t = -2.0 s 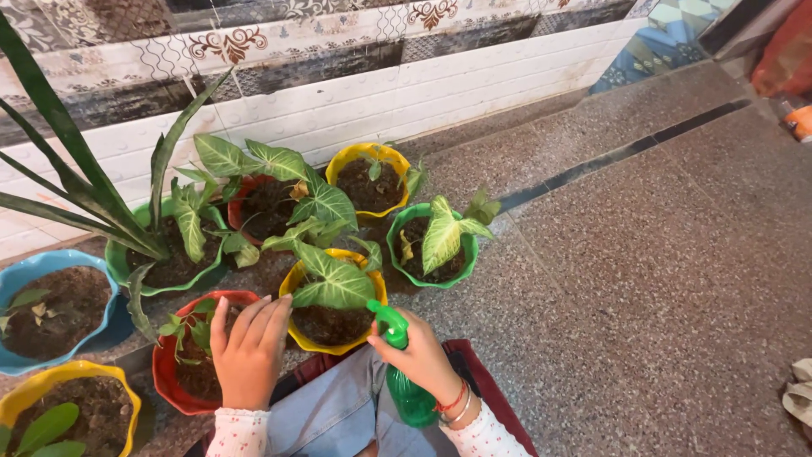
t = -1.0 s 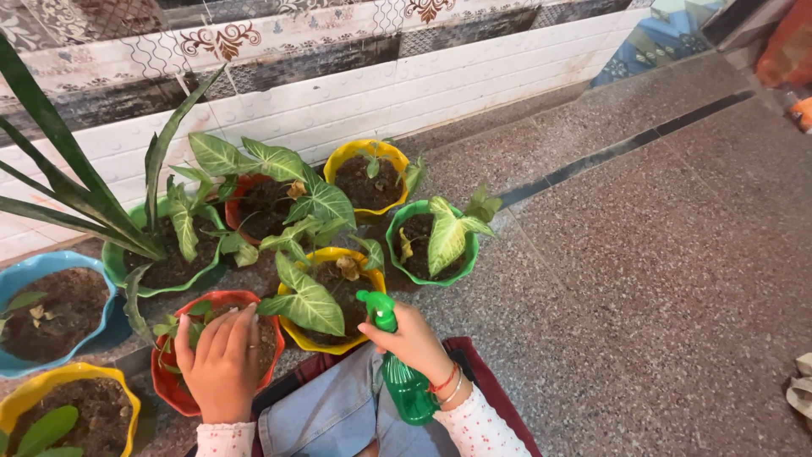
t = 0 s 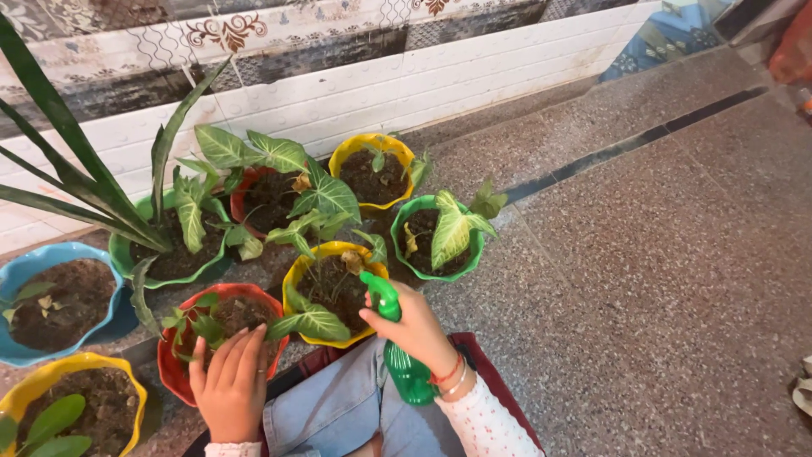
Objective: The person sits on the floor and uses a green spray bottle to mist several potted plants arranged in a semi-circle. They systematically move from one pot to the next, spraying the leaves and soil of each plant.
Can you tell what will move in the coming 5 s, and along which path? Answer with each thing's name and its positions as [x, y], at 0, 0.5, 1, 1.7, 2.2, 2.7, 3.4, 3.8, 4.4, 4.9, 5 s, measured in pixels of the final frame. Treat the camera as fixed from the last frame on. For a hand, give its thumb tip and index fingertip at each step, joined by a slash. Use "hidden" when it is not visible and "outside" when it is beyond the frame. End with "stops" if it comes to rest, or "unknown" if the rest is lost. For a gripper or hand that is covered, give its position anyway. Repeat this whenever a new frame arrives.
green spray bottle: [402, 345] [392, 346] [418, 338] [438, 340] [446, 342] [454, 351] [452, 345] [452, 346] [453, 346] [454, 315] [446, 287]
left hand: [260, 346]/[259, 326] [287, 342]/[286, 326] [299, 336]/[295, 319] [396, 300]/[412, 269] [420, 281]/[413, 241] [443, 294]/[426, 262] [417, 294]/[422, 267] [422, 301]/[429, 271] [426, 300]/[435, 277] [427, 299]/[441, 274] [436, 306]/[430, 273]
right hand: [362, 314]/[367, 297] [357, 316]/[361, 290] [398, 309]/[404, 297] [447, 308]/[447, 296] [456, 312]/[452, 303] [464, 318]/[462, 306] [461, 314]/[458, 303] [462, 319]/[460, 308] [460, 309]/[455, 307] [461, 278]/[458, 266] [448, 248]/[444, 230]

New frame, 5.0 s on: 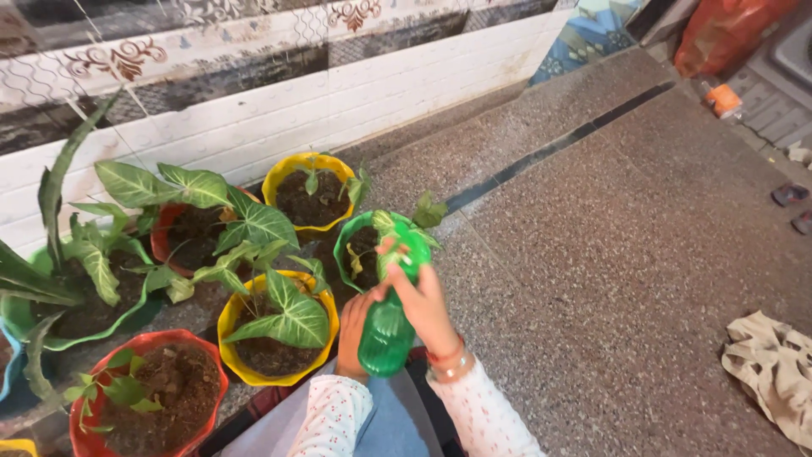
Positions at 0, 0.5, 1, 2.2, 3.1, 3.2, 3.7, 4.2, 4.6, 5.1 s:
green spray bottle: [395, 308] [358, 256] [348, 258] [323, 274] [173, 329] [156, 329] [52, 430] outside outside outside
left hand: [391, 326]/[382, 294] [355, 329]/[353, 310] [328, 327]/[324, 297] [73, 448]/[5, 455] [86, 453]/[38, 434] [85, 455]/[37, 436] outside outside outside outside
right hand: [393, 269]/[388, 250] [339, 204]/[338, 204] [333, 215]/[333, 209] [297, 222]/[299, 217] [104, 281]/[114, 286] [86, 279]/[102, 287] outside outside outside outside

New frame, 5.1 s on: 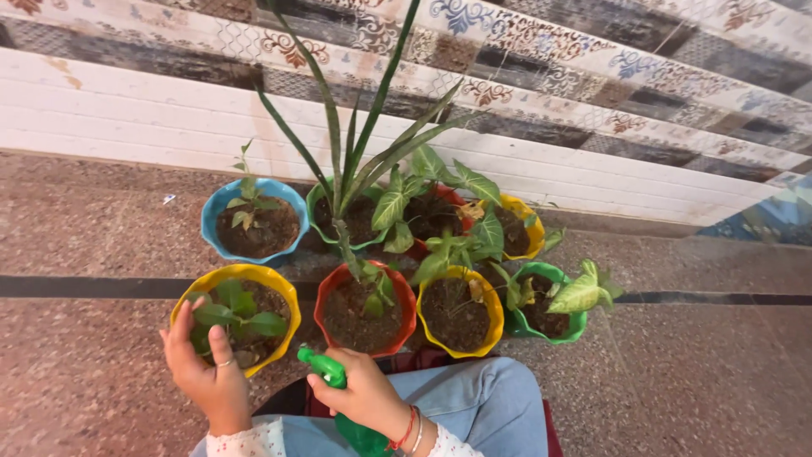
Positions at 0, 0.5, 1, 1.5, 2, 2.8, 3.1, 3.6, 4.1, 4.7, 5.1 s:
green spray bottle: [351, 408] [348, 408] [349, 405] [343, 405] [341, 403] [337, 409] [332, 408] [332, 408] [399, 392] [440, 389] [441, 392]
left hand: [219, 324]/[188, 304] [226, 322]/[211, 309] [230, 322]/[216, 309] [233, 325]/[219, 315] [237, 323]/[221, 314] [242, 323]/[204, 308] [238, 325]/[197, 311] [238, 326]/[202, 311] [242, 329]/[221, 324] [346, 336]/[360, 319] [381, 321]/[369, 289]
right hand: [308, 382]/[315, 379] [310, 387]/[311, 377] [306, 376]/[318, 377] [308, 377]/[306, 367] [314, 377]/[314, 369] [301, 383]/[312, 378] [294, 390]/[297, 374] [294, 396]/[296, 383] [370, 363]/[374, 361] [420, 352]/[420, 347] [416, 358]/[417, 352]

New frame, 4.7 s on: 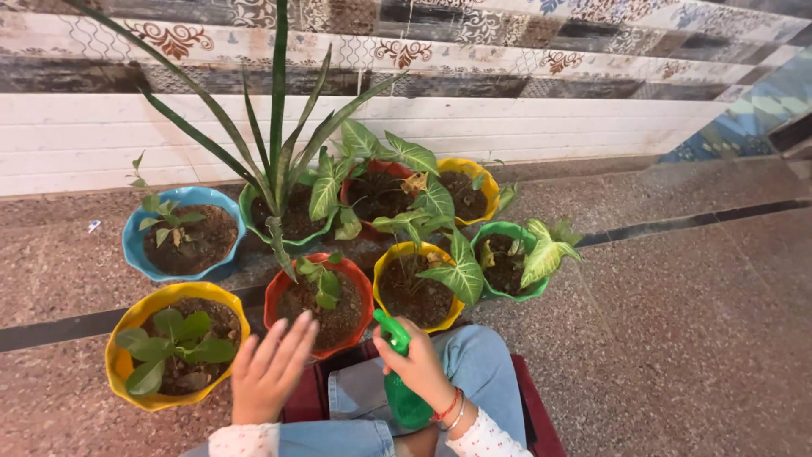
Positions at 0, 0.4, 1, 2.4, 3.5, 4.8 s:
left hand: [298, 342]/[306, 322] [333, 319]/[310, 290] [329, 315]/[317, 293] [326, 321]/[327, 299] [325, 324]/[327, 311] [322, 319]/[323, 307]
right hand: [377, 343]/[378, 337] [374, 350]/[376, 343] [363, 348]/[373, 347] [356, 352]/[364, 343] [357, 336]/[373, 336] [363, 346]/[377, 341]

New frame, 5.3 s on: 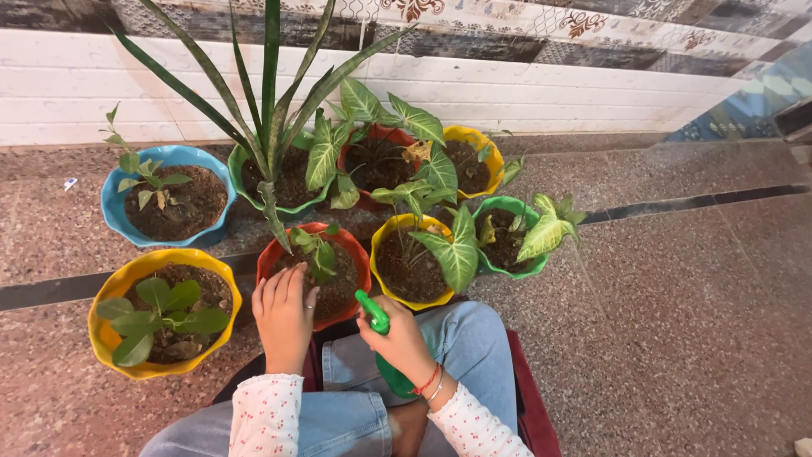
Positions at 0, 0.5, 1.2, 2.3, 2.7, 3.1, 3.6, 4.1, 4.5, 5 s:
right hand: [361, 323]/[367, 319] [357, 324]/[370, 319] [361, 330]/[373, 331] [360, 325]/[368, 313] [354, 326]/[362, 313] [367, 321]/[374, 299] [360, 325]/[374, 317] [352, 328]/[372, 321] [358, 310]/[370, 306] [347, 309]/[362, 308]

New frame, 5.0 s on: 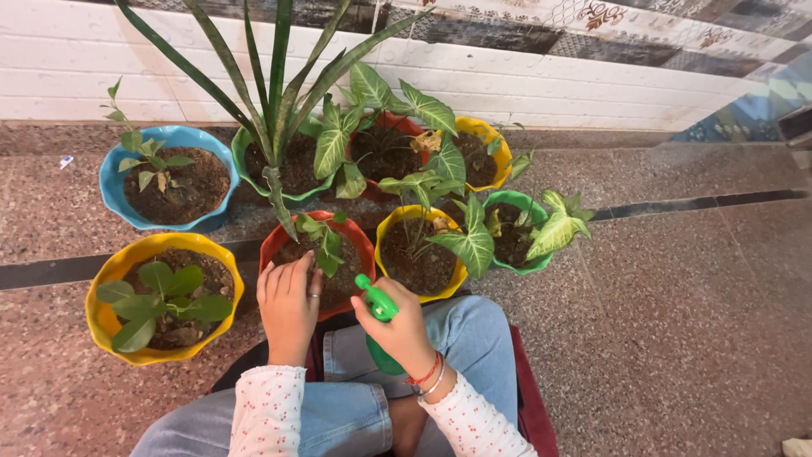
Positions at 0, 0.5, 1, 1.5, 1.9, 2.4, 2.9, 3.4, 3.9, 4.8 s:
green spray bottle: [387, 328] [385, 326] [389, 331] [393, 334] [391, 338] [391, 339] [448, 330] [497, 317] [500, 322] [506, 318]
left hand: [318, 271]/[310, 254] [318, 271]/[307, 254] [317, 271]/[308, 255] [317, 272]/[309, 257] [316, 274]/[310, 257] [315, 273]/[311, 257] [311, 273]/[308, 258] [337, 287]/[342, 273] [346, 304]/[358, 288] [378, 304]/[400, 282]
right hand: [353, 300]/[368, 300] [357, 303]/[368, 295] [357, 302]/[370, 299] [363, 308]/[370, 304] [359, 309]/[366, 307] [358, 311]/[372, 309] [420, 304]/[431, 294] [476, 279]/[483, 279] [481, 288]/[484, 278] [487, 281]/[492, 276]

